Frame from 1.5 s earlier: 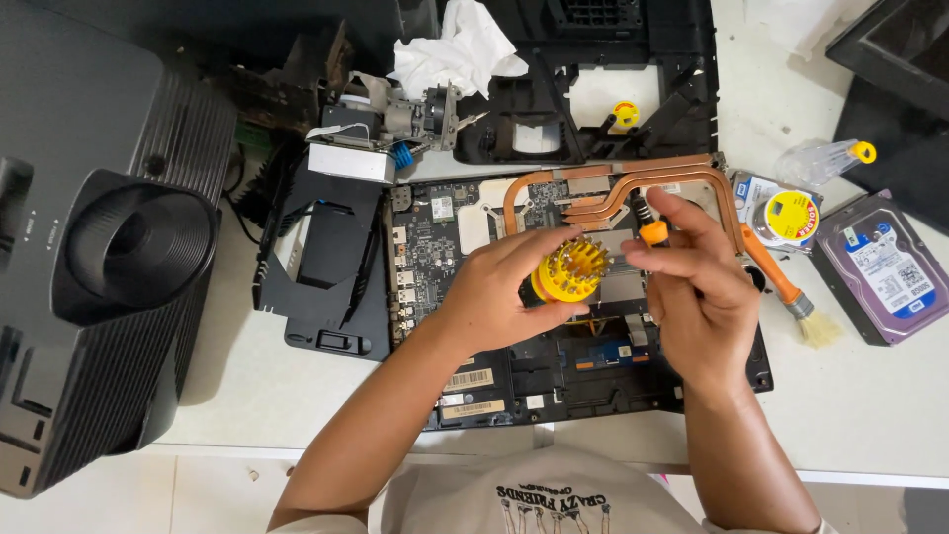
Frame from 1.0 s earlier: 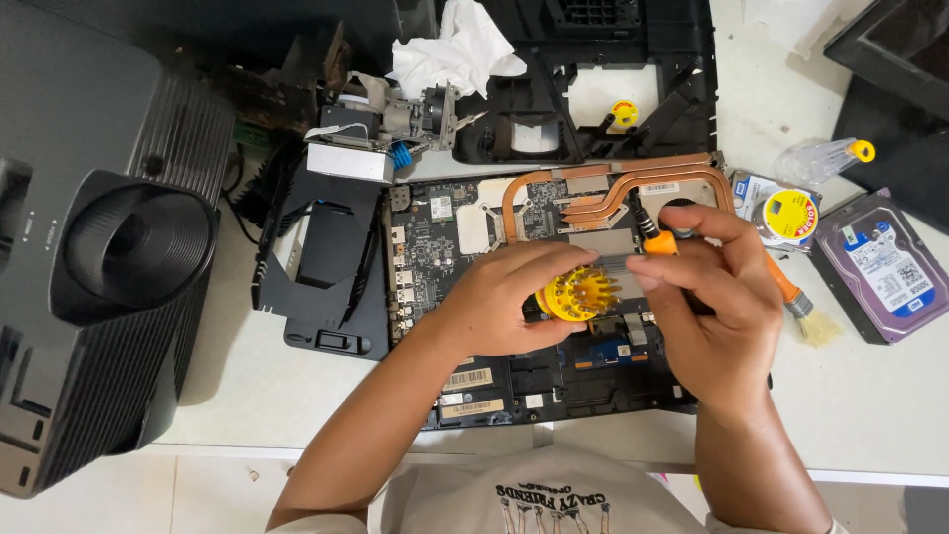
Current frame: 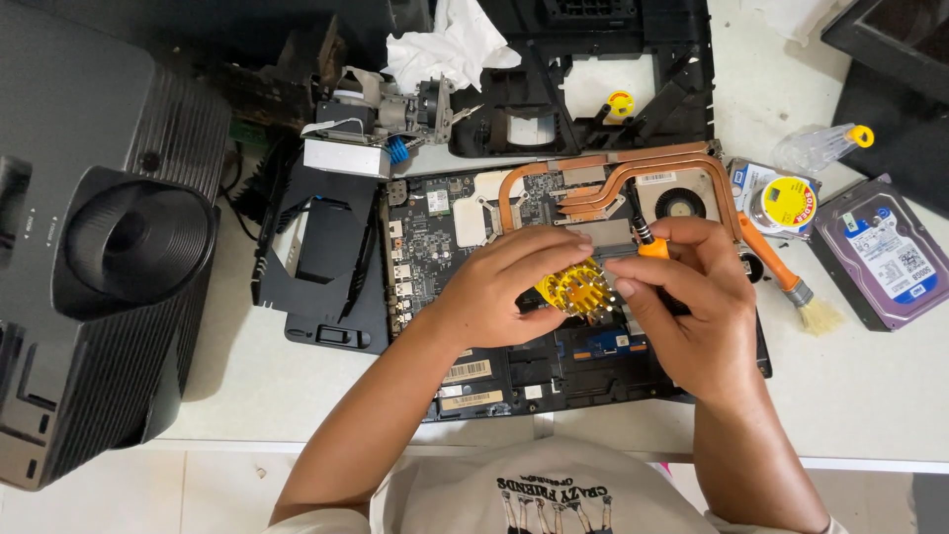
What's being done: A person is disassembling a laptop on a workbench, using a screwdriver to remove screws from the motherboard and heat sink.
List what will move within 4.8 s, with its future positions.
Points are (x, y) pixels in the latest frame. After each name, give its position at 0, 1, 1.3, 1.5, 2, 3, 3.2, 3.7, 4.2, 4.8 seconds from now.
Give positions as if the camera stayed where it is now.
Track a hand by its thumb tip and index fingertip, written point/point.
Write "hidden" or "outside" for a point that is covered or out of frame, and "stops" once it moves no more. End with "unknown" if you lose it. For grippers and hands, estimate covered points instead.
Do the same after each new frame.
yellow screwdriver bit holder: (568, 288) (563, 286) (561, 286) (559, 286) (554, 283) (554, 291) (561, 292) (617, 256) (698, 176) (687, 190)
orange and black screwdriver: (654, 251) (652, 253) (647, 256) (643, 258) (631, 257) (622, 261) (648, 257) (860, 261) (929, 302) (692, 262)
small metal screwdriver bit: hidden hidden hidden hidden hidden hidden (602, 292) (778, 270) (841, 300) (633, 291)
left hand: (570, 294)/(586, 252) (558, 291)/(580, 255) (566, 298)/(578, 253) (566, 302)/(577, 252) (563, 308)/(576, 250) (552, 318)/(584, 254) (556, 314)/(587, 258) (636, 298)/(634, 225) (702, 217)/(704, 160) (644, 310)/(662, 277)
right hand: (627, 277)/(617, 260) (615, 286)/(615, 262) (614, 287)/(612, 266) (610, 289)/(609, 267) (606, 284)/(599, 272) (598, 286)/(599, 285) (616, 288)/(618, 287) (810, 268)/(805, 268) (875, 302)/(866, 302) (653, 280)/(657, 275)

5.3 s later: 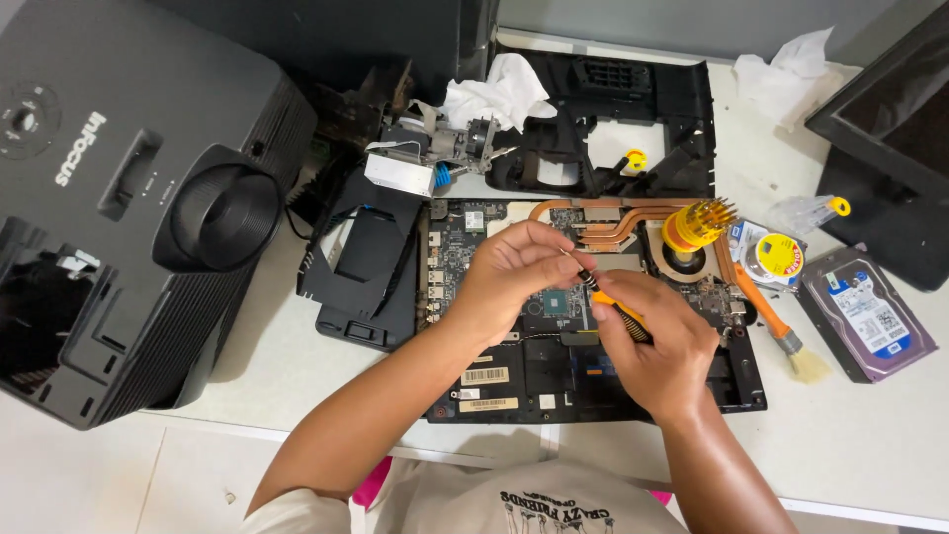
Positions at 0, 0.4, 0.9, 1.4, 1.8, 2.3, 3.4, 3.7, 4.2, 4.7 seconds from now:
yellow screwdriver bit holder: (692, 227) (692, 227) (692, 227) (697, 225) (798, 167) (741, 185) stops
orange and black screwdriver: (615, 309) (618, 318) (627, 338) (759, 230) (864, 166) (781, 175) (597, 226) (588, 228) (590, 231) (585, 241)
small metal screwdriver bit: (569, 257) (571, 277) (581, 305) (769, 202) (897, 126) (770, 141) hidden hidden hidden hidden
left hand: (577, 263)/(574, 247) (576, 286)/(574, 274) (596, 320)/(600, 304) (550, 256)/(533, 181) (541, 245)/(511, 171) (492, 213)/(482, 170) (552, 270)/(543, 230) stops
right hand: (589, 301)/(597, 280) (592, 309)/(596, 291) (588, 343)/(610, 306) (687, 243)/(748, 188) (778, 176)/(845, 166) (743, 194)/(792, 175) (583, 242)/(578, 240) (578, 243)/(573, 238) stops

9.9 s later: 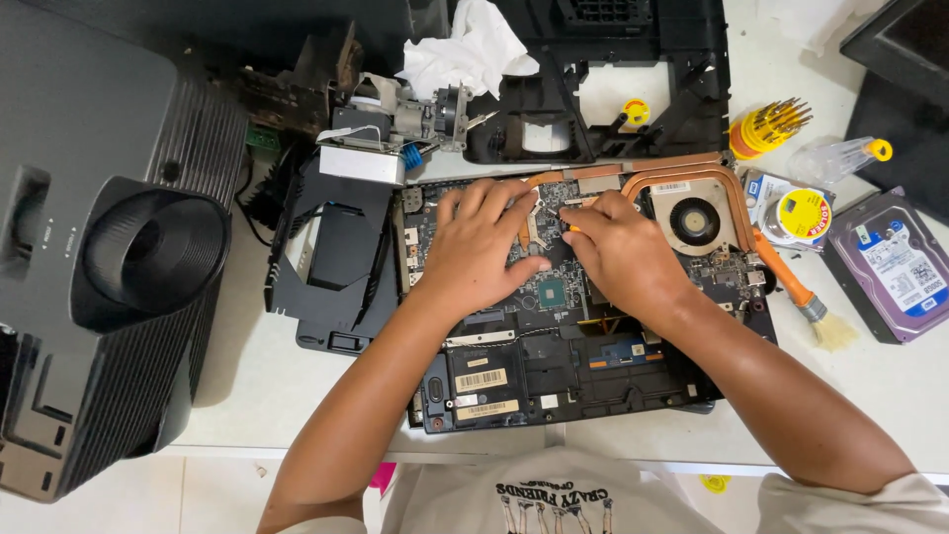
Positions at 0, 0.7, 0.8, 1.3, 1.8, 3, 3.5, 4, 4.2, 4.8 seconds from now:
orange and black screwdriver: (574, 227) (606, 181) (608, 161) (592, 157) (582, 160) (563, 165) stops
right hand: (572, 233)/(564, 217) (598, 191)/(594, 146) (591, 185)/(615, 109) (586, 167)/(618, 106) (578, 172)/(604, 114) (553, 174)/(570, 110) (556, 166)/(561, 125) (570, 162)/(565, 138) (585, 157)/(569, 138) (577, 158)/(568, 132)

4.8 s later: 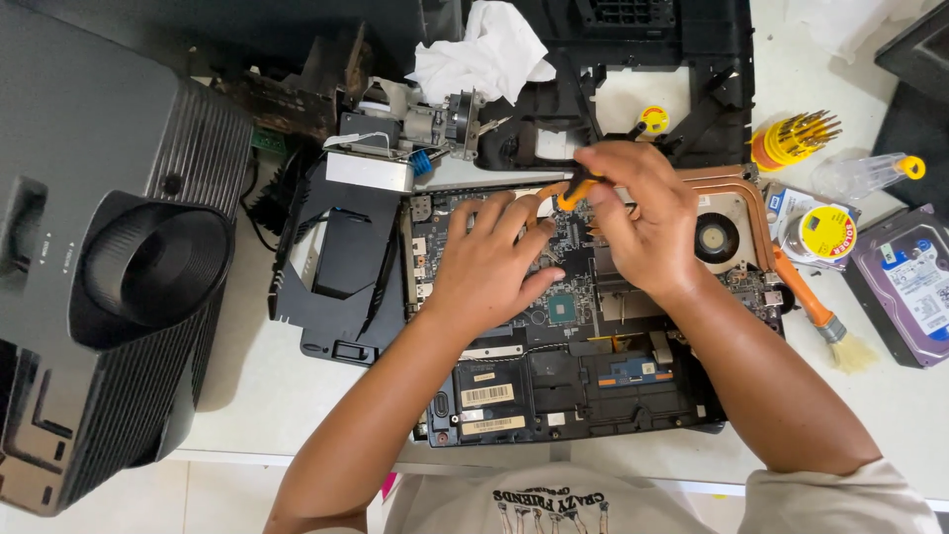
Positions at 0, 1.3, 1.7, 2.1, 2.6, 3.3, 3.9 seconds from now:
orange and black screwdriver: (577, 187) (586, 182) (581, 174) (578, 185) (575, 190) (627, 158) (611, 161)
right hand: (591, 184)/(583, 157) (601, 182)/(604, 160) (590, 176)/(598, 135) (570, 191)/(591, 156) (565, 191)/(587, 158) (643, 152)/(663, 114) (643, 143)/(650, 120)

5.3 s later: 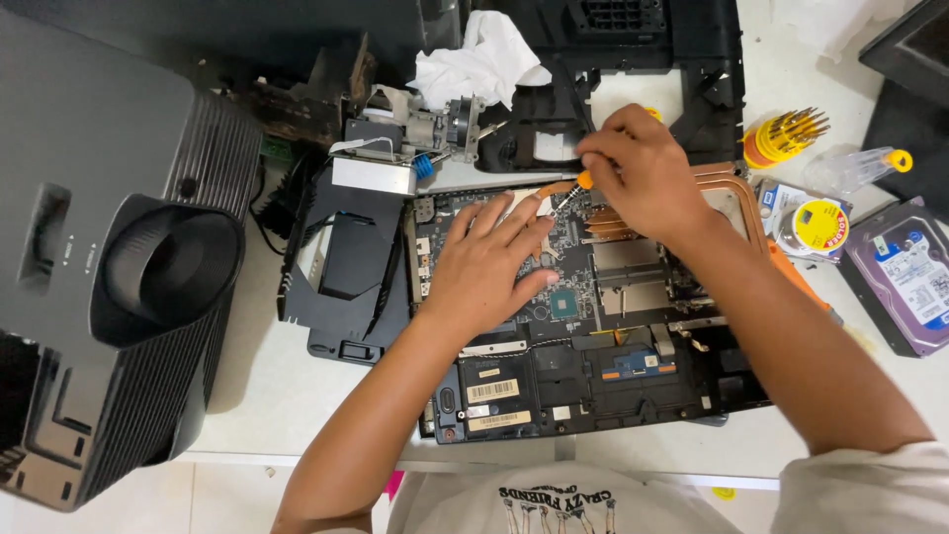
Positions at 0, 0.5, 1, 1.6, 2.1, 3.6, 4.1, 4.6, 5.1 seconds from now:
orange and black screwdriver: (590, 177) (574, 163) (574, 177) (576, 174) stops
right hand: (588, 152)/(580, 144) (562, 195)/(552, 176) (560, 201)/(576, 180) (561, 203)/(579, 187) (555, 214)/(574, 188) (556, 196)/(573, 188) stops

